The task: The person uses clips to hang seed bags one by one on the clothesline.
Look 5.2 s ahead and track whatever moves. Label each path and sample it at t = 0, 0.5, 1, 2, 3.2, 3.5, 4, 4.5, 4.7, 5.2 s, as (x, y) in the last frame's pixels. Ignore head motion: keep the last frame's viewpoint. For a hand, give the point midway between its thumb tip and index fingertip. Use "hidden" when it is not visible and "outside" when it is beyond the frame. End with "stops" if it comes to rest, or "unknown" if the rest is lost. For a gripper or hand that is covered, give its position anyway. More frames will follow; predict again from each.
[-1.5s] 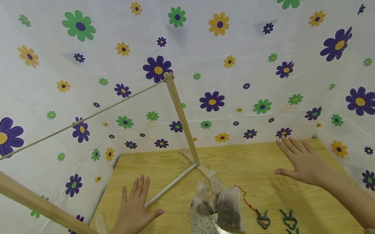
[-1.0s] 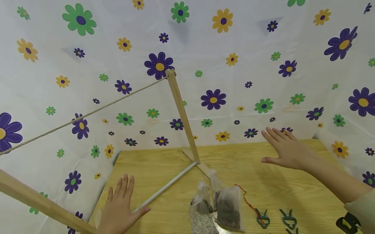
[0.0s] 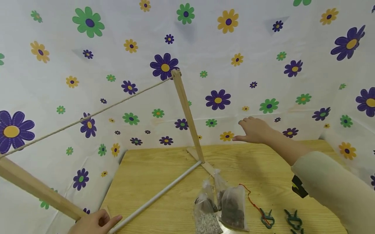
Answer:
wooden clothesline rack: (164, 190) (164, 190) (164, 190) (162, 190) (206, 168) (219, 163) (239, 164) (241, 166) stops
right hand: (228, 131) (215, 132) (197, 134) (190, 128) (248, 114) (268, 113) (297, 121) (298, 127) (294, 128) (292, 129)

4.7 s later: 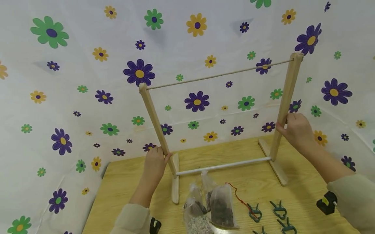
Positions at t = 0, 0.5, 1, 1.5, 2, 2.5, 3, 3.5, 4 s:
green plastic clip: (255, 213) (255, 213) (255, 213) (255, 213) (255, 213) (255, 213) (256, 215) (256, 216) (250, 199)
left hand: (163, 152) (164, 153) (168, 162) (195, 174) (217, 180) (215, 186) (213, 190) (214, 190) (215, 184)
right hand: (270, 123) (268, 124) (270, 139) (263, 167) (250, 186) (244, 198) (240, 200) (238, 203) (242, 196)

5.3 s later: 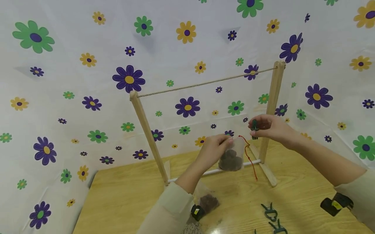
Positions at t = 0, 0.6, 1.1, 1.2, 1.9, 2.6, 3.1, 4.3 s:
mesh bag of dark seeds with red drawstring: (231, 156) (240, 125) (246, 112) (246, 111) (251, 104) (248, 108) stops
green plastic clip: (254, 128) (263, 85) (256, 64) (254, 66) (255, 77) (251, 78) (253, 82) (254, 84)
left hand: (225, 138) (234, 107) (235, 94) (235, 92) (239, 82) (238, 88) (228, 111) (208, 186)
right hand: (240, 128) (247, 87) (241, 65) (239, 67) (240, 76) (239, 82) (246, 85) (250, 155)

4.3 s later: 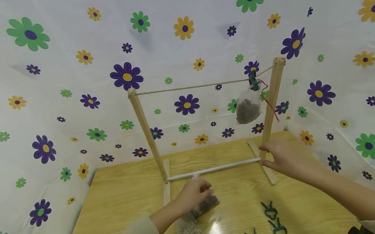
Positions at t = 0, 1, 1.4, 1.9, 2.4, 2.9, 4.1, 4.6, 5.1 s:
mesh bag of reddish-brown seeds: (207, 203) (206, 198) (206, 198) (209, 198) (213, 195) (215, 188) (223, 150) (227, 132) (224, 116)
green plastic clip: (251, 232) (251, 232) hidden hidden hidden (231, 204) (229, 138) (228, 101) (224, 79)
left hand: (207, 185) (191, 184) (193, 183) (198, 184) (205, 181) (207, 176) (213, 137) (216, 117) (215, 104)

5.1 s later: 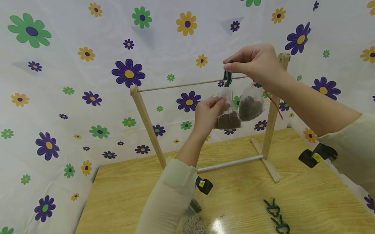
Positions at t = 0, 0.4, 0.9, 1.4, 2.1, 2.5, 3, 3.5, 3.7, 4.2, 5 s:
left hand: (218, 101) (217, 95) (216, 94) (215, 92) (217, 97) (211, 110) (195, 135) (186, 160) (182, 168) (176, 185) (179, 203)
right hand: (216, 70) (212, 72) (212, 66) (212, 75) (216, 80) (223, 83) (232, 108) (239, 143) (240, 159) (246, 179) (255, 194)

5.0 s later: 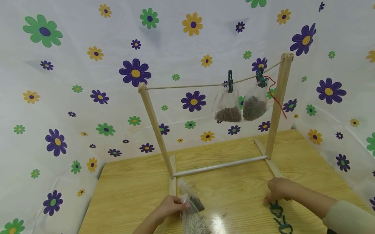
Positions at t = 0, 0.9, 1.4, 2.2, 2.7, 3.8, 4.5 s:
mesh bag of pale seeds: (195, 222) (195, 223) (196, 223) (201, 191) (199, 164) (200, 116) (200, 112)
green plastic clip: (276, 209) (275, 207) (255, 199) (240, 173) (225, 143) (198, 80) (198, 85)
left hand: (182, 201) (185, 210) (189, 211) (195, 181) (194, 152) (192, 98) (192, 93)
right hand: (258, 194) (257, 195) (241, 190) (227, 169) (216, 146) (191, 73) (189, 78)

